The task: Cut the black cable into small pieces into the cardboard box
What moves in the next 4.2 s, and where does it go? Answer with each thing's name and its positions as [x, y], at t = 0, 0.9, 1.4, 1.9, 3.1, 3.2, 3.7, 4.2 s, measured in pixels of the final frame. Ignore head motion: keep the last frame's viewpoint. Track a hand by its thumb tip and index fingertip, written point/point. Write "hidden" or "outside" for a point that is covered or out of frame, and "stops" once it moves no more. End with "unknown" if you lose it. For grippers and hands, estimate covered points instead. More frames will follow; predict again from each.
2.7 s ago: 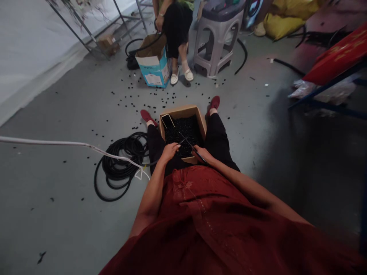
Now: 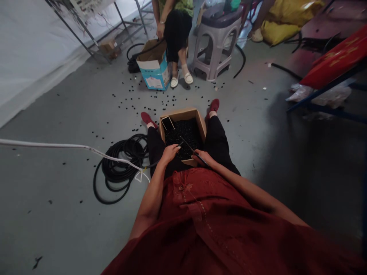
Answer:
right hand: [192, 156]/[193, 157] [188, 156]/[191, 150] [190, 153]/[192, 154] unknown

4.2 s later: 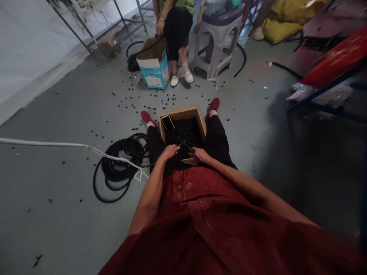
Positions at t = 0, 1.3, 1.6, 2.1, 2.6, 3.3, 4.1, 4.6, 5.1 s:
left hand: [179, 147]/[177, 153] [179, 142]/[181, 144] [181, 144]/[181, 149] [178, 149]/[179, 151] [177, 149]/[176, 153] [176, 142]/[177, 143] [179, 145]/[181, 147] [179, 148]/[178, 154] [175, 146]/[177, 148]

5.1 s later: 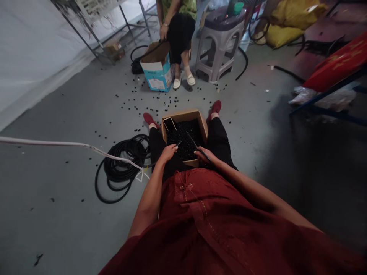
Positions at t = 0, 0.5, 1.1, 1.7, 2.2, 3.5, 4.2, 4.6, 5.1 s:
left hand: [177, 147]/[179, 150] [180, 142]/[182, 139] [182, 145]/[185, 145] [182, 146]/[184, 147] [182, 150]/[183, 151] [178, 150]/[176, 155] [176, 142]/[178, 144] [179, 144]/[181, 144] [181, 145]/[182, 149]
right hand: [195, 153]/[195, 154] [190, 156]/[193, 151] [188, 156]/[191, 151] [188, 156]/[190, 152] [191, 156]/[194, 157] [188, 156]/[190, 157] [191, 154]/[193, 154] stops

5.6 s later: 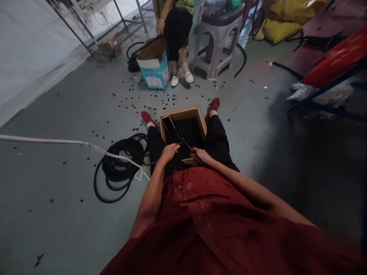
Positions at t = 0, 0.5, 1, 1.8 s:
left hand: [179, 146]/[179, 151] [177, 148]/[178, 151] [176, 143]/[178, 142] [179, 145]/[182, 147]

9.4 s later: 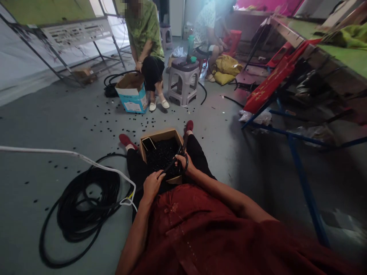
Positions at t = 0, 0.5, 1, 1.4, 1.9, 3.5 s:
large dark scissors: [184, 151] [183, 153] [177, 158] [176, 165] [173, 171] [173, 173]
left hand: [164, 174]/[164, 170] [161, 179]/[161, 179] [168, 171]/[169, 166] [158, 170]/[158, 166] [159, 171]/[158, 166] [162, 172]/[161, 169]
right hand: [175, 155]/[179, 154] [175, 159]/[178, 157] [173, 163]/[175, 163] [172, 171]/[174, 170] [169, 177]/[173, 172] [174, 177]/[174, 178]

